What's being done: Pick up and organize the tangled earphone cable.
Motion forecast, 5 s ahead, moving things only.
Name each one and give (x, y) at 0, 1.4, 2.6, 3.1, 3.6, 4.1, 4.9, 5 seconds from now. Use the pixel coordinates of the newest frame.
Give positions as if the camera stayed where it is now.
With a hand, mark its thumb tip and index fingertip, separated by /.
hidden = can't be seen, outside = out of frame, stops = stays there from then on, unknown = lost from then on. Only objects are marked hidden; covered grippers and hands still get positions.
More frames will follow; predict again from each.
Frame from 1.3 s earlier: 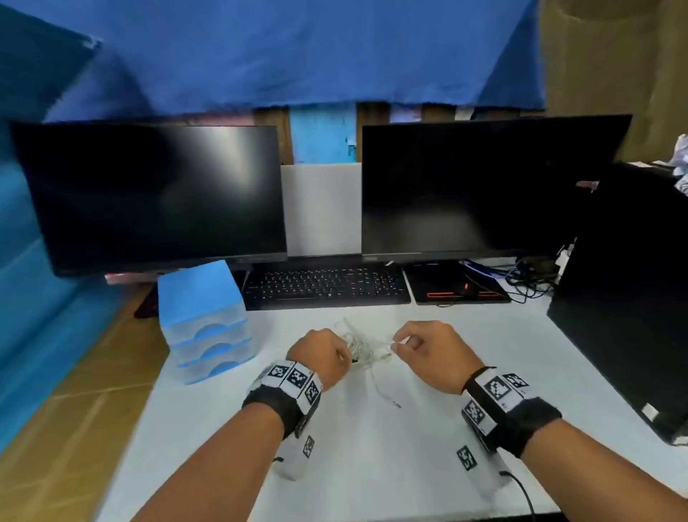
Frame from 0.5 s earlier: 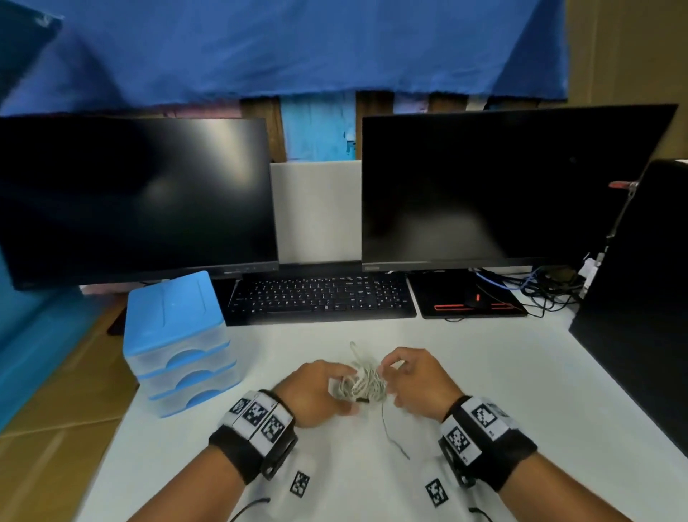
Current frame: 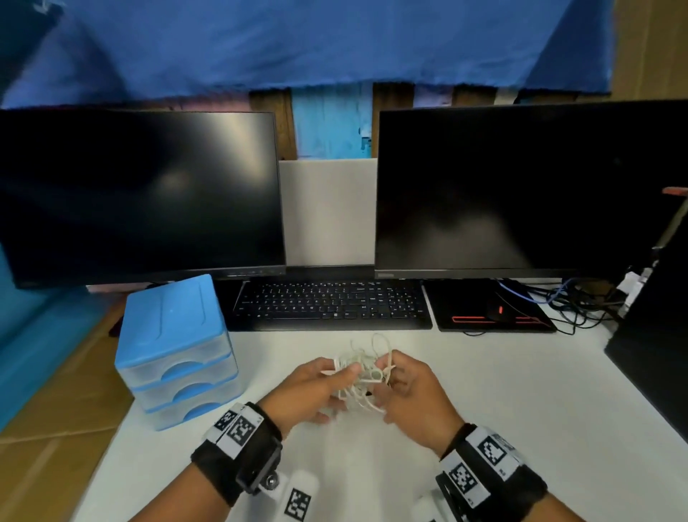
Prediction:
tangled white earphone cable: (362, 376) (364, 347) (346, 319) (332, 330) (362, 347) (367, 367) (379, 356) (382, 358)
left hand: (360, 364)/(356, 371) (383, 362)/(381, 340) (335, 312)/(359, 316) (325, 315)/(330, 335) (350, 330)/(370, 327) (370, 348)/(373, 327) (402, 402)/(381, 324) (390, 376)/(380, 345)
right hand: (371, 388)/(372, 384) (376, 368)/(386, 346) (367, 387)/(367, 348) (394, 346)/(380, 352) (406, 335)/(387, 338) (393, 356)/(381, 350) (400, 348)/(395, 354) (401, 343)/(392, 349)

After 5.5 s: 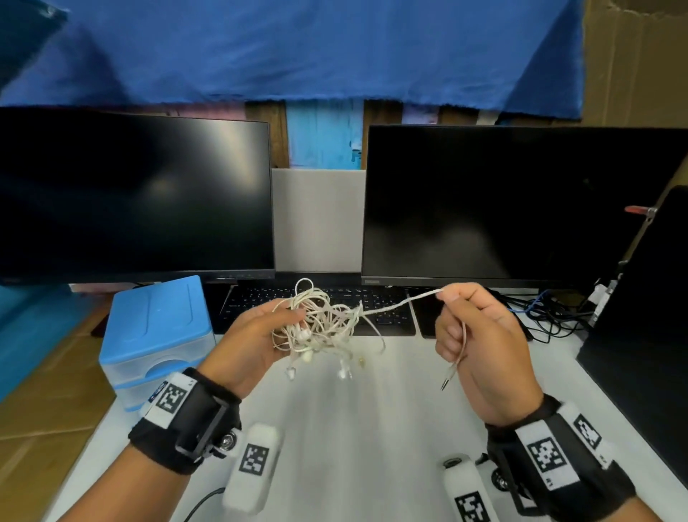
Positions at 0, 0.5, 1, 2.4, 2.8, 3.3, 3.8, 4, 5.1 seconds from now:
tangled white earphone cable: (318, 324) (344, 379) (394, 423) (364, 427) (372, 429) (334, 368) (347, 365) (328, 384) (353, 397)
left hand: (306, 314)/(311, 315) (328, 346)/(313, 293) (399, 406)/(412, 372) (348, 358)/(351, 368) (358, 359)/(361, 372) (304, 329)/(313, 333) (307, 328)/(315, 338) (288, 335)/(298, 338) (341, 324)/(364, 329)
right hand: (446, 299)/(444, 302) (431, 298)/(425, 308) (430, 299)/(420, 308) (396, 346)/(400, 336) (358, 372)/(363, 375) (389, 345)/(406, 344) (456, 285)/(459, 335) (497, 275)/(462, 302) (372, 359)/(367, 366)

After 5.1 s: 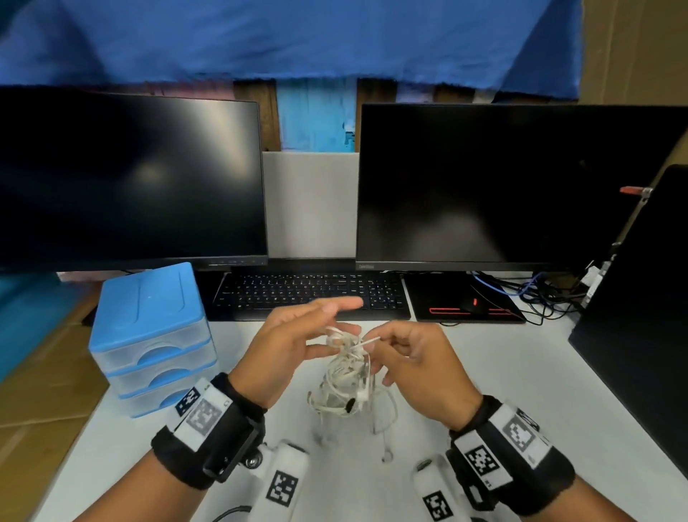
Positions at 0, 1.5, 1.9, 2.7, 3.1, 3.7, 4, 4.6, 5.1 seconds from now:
tangled white earphone cable: (347, 380) (336, 388) (280, 385) (346, 389) (344, 386) (336, 358) (332, 390) (331, 388) (352, 387)
left hand: (335, 307)/(358, 312) (340, 343)/(338, 358) (296, 328)/(292, 353) (322, 303)/(327, 326) (351, 338)/(335, 324) (322, 322)/(316, 335) (322, 308)/(332, 332) (328, 308)/(341, 329) (366, 366)/(358, 335)
right hand: (367, 343)/(362, 349) (401, 301)/(408, 318) (458, 273)/(460, 295) (350, 352)/(354, 339) (364, 344)/(363, 343) (418, 296)/(414, 301) (408, 337)/(395, 332) (346, 365)/(350, 366) (356, 344)/(352, 356)

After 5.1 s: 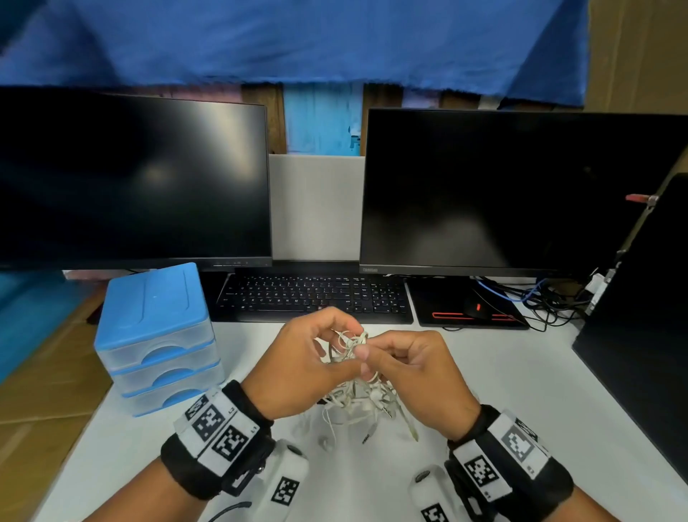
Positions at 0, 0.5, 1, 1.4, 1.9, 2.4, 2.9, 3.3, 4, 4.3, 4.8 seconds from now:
tangled white earphone cable: (356, 390) (354, 394) (348, 396) (349, 393) (351, 403) (348, 400) (351, 409) (365, 393) (352, 389) (338, 370) (297, 367)
left hand: (370, 369)/(362, 338) (362, 347)/(369, 328) (352, 352)/(353, 349) (359, 351)/(358, 349) (347, 366)/(355, 346) (353, 351)/(347, 349) (367, 357)/(368, 348) (347, 346)/(346, 353) (336, 343)/(335, 350) (314, 331)/(316, 330) (302, 316)/(306, 324)
right hand: (360, 347)/(357, 359) (366, 352)/(363, 361) (370, 349)/(364, 353) (372, 344)/(366, 352) (377, 344)/(369, 349) (380, 338)/(380, 347) (376, 344)/(378, 352) (400, 320)/(410, 316) (461, 279)/(434, 321) (516, 257)/(455, 277) (435, 316)/(413, 316)

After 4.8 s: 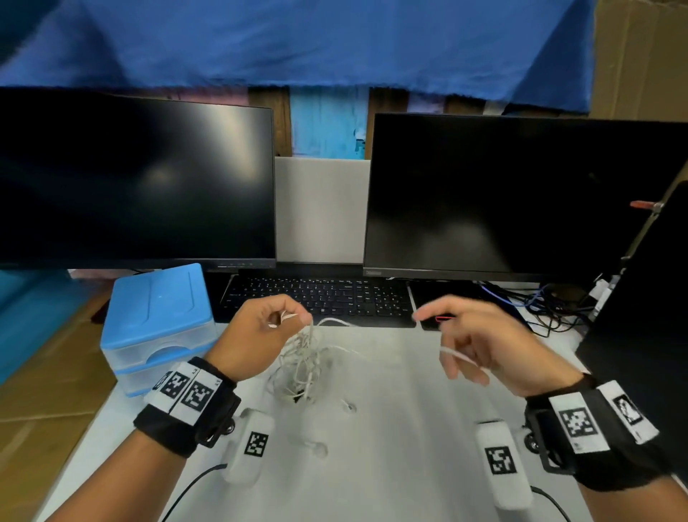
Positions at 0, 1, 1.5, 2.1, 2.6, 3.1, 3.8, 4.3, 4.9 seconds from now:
tangled white earphone cable: (301, 369) (342, 361) (356, 381) (365, 384) (343, 365) (326, 330) (315, 371) (345, 394) (349, 381)
left hand: (307, 318)/(310, 326) (304, 357)/(302, 361) (347, 331)/(357, 349) (347, 374)/(355, 366) (334, 351)/(331, 368) (310, 313)/(313, 327) (292, 336)/(286, 313) (365, 363)/(359, 376) (369, 360)/(381, 339)
right hand: (439, 320)/(417, 320) (483, 284)/(481, 281) (476, 279)/(472, 277) (453, 318)/(449, 326) (436, 347)/(448, 342) (393, 346)/(398, 357) (442, 306)/(438, 323) (493, 257)/(479, 286) (381, 346)/(369, 300)

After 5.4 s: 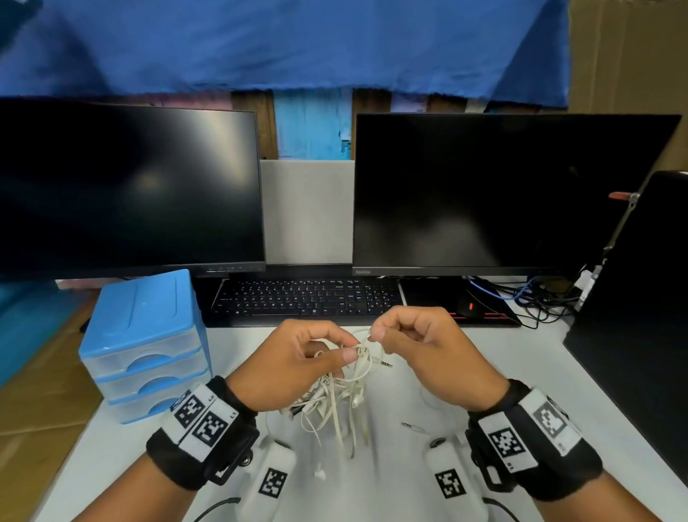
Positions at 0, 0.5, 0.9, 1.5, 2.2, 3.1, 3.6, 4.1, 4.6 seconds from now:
tangled white earphone cable: (338, 387) (338, 391) (337, 391) (364, 372) (354, 395) (324, 381) (316, 419) (314, 390) (321, 400)
left hand: (356, 354)/(359, 349) (346, 338)/(352, 344) (334, 327)/(339, 332) (344, 339)/(356, 330) (359, 344)/(350, 363) (309, 298)/(320, 316) (345, 309)/(356, 332) (296, 300)/(308, 320) (254, 289)/(269, 297)
right hand: (373, 329)/(371, 343) (346, 357)/(359, 354) (353, 354)/(355, 359) (387, 325)/(385, 324) (357, 356)/(347, 355) (373, 335)/(376, 338) (315, 380)/(328, 395) (389, 316)/(384, 337) (453, 274)/(446, 291)

